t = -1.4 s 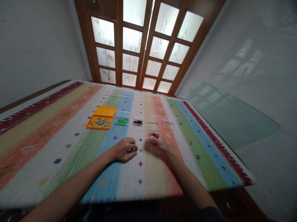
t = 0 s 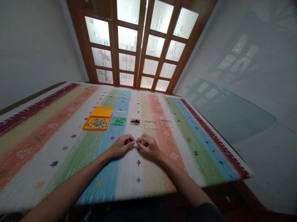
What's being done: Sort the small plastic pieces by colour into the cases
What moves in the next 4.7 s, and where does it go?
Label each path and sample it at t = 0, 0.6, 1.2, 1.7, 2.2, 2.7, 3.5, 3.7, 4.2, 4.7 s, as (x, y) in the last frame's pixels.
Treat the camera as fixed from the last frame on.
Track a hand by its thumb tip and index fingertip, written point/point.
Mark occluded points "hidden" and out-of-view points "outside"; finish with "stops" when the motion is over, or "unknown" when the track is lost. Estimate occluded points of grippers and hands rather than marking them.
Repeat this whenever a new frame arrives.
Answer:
left hand: (135, 142)/(134, 144) (135, 144)/(134, 144) (135, 141)/(135, 140) (135, 141)/(134, 138) (136, 143)/(134, 140) (136, 154)/(138, 154) (131, 141)/(132, 141) stops
right hand: (138, 143)/(135, 142) (150, 129)/(149, 130) (149, 128)/(146, 127) (135, 142)/(133, 141) (138, 139)/(136, 140) (155, 125)/(152, 124) (137, 155)/(136, 156) (141, 145)/(140, 146) (152, 124)/(149, 124) (146, 136)/(144, 136)

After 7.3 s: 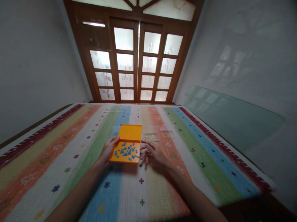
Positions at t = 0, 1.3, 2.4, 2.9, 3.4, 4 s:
orange case of blue pieces: (127, 148) (136, 152) (137, 150) (139, 148) (139, 150) (138, 158)
left hand: (120, 138)/(119, 139) (125, 145)/(126, 143) (126, 145)/(128, 142) (134, 155)/(130, 144) (134, 165)/(129, 139) (131, 176)/(131, 150)
right hand: (145, 146)/(140, 143) (149, 147)/(145, 141) (144, 151)/(146, 143) (145, 151)/(147, 141) (146, 152)/(147, 142) (144, 160)/(145, 152)

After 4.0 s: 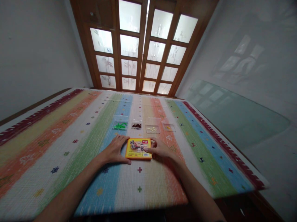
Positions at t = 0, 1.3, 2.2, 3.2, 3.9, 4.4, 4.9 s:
clear case of green pieces: (120, 125) (120, 126) (142, 134) (141, 136) (143, 137) (144, 141) (125, 129)
left hand: (130, 164)/(131, 139) (118, 130)/(116, 119) (136, 144)/(133, 128) (136, 144)/(133, 133) (136, 146)/(133, 133) (137, 148)/(135, 134) (121, 135)/(118, 120)
right hand: (144, 151)/(145, 143) (144, 151)/(144, 140) (145, 144)/(150, 124) (143, 147)/(141, 141) (142, 149)/(145, 134) (145, 149)/(145, 134) (147, 143)/(148, 129)

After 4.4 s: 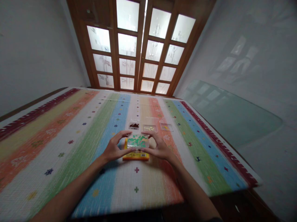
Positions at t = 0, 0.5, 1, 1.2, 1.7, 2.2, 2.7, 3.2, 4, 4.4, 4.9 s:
clear case of green pieces: (138, 142) (116, 131) (112, 128) (116, 125) stops
small clear case of dark brown pieces: (134, 125) (134, 125) (134, 125) (134, 125) (134, 125) (135, 126) (138, 124) (141, 134) (140, 137) (140, 138) (134, 124)
left hand: (134, 149)/(132, 134) (118, 135)/(115, 120) (112, 130)/(111, 122) (113, 130)/(112, 123) (129, 130)/(131, 118) (131, 130)/(133, 123) (134, 129)/(133, 120) (135, 140)/(135, 130) (135, 141)/(135, 135) (136, 142)/(136, 135) (133, 128)/(133, 123)
right hand: (142, 150)/(142, 134) (144, 143)/(145, 130) (145, 142)/(145, 132) (144, 144)/(143, 135) (145, 143)/(143, 137) (145, 143)/(144, 138) (146, 139)/(148, 126) (144, 143)/(146, 128) (145, 142)/(144, 136) (145, 142)/(144, 136) (154, 133)/(156, 126)

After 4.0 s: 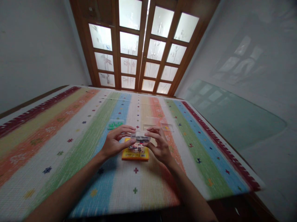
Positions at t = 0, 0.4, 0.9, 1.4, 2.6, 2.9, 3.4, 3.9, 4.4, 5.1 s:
small clear case of dark brown pieces: (140, 138) (140, 138) (134, 123) (134, 126) hidden hidden (133, 124) stops
clear case of cream pieces: (150, 128) (150, 128) (150, 128) (150, 128) (152, 124) (147, 130) (140, 137) (140, 138) (140, 138) (142, 136)
left hand: (135, 141)/(135, 134) (136, 142)/(136, 135) (133, 127)/(133, 123) (130, 129)/(131, 126) (148, 132)/(148, 114) (140, 137)/(141, 116) (131, 143)/(132, 127) (131, 141)/(132, 134) (131, 142)/(132, 137) (136, 144)/(138, 129)
right hand: (144, 143)/(144, 136) (145, 142)/(144, 136) (154, 133)/(157, 126) (159, 132)/(160, 127) (162, 130)/(168, 123) (149, 139)/(160, 120) (143, 145)/(151, 129) (145, 145)/(148, 137) (145, 144)/(148, 138) (148, 144)/(153, 133)

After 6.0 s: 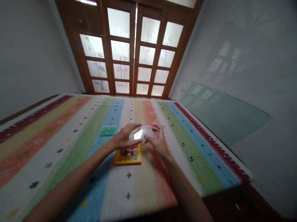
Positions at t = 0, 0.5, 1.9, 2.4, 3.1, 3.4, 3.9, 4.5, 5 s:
clear case of cream pieces: (142, 133) (143, 129) hidden hidden (137, 126) stops
clear case of yellow pieces: (162, 129) (162, 129) (140, 130) (131, 136) (130, 138) stops
left hand: (141, 140)/(142, 126) (141, 132)/(143, 126) (135, 143)/(131, 122) (125, 147)/(123, 129) (123, 148)/(123, 133) (123, 148)/(123, 135) stops
right hand: (145, 135)/(153, 126) (164, 126)/(168, 124) (146, 134)/(145, 136) (133, 145)/(142, 126) (135, 145)/(132, 140) (134, 146)/(130, 143) (134, 147)/(130, 144) (135, 147)/(130, 146) (133, 148)/(136, 134)

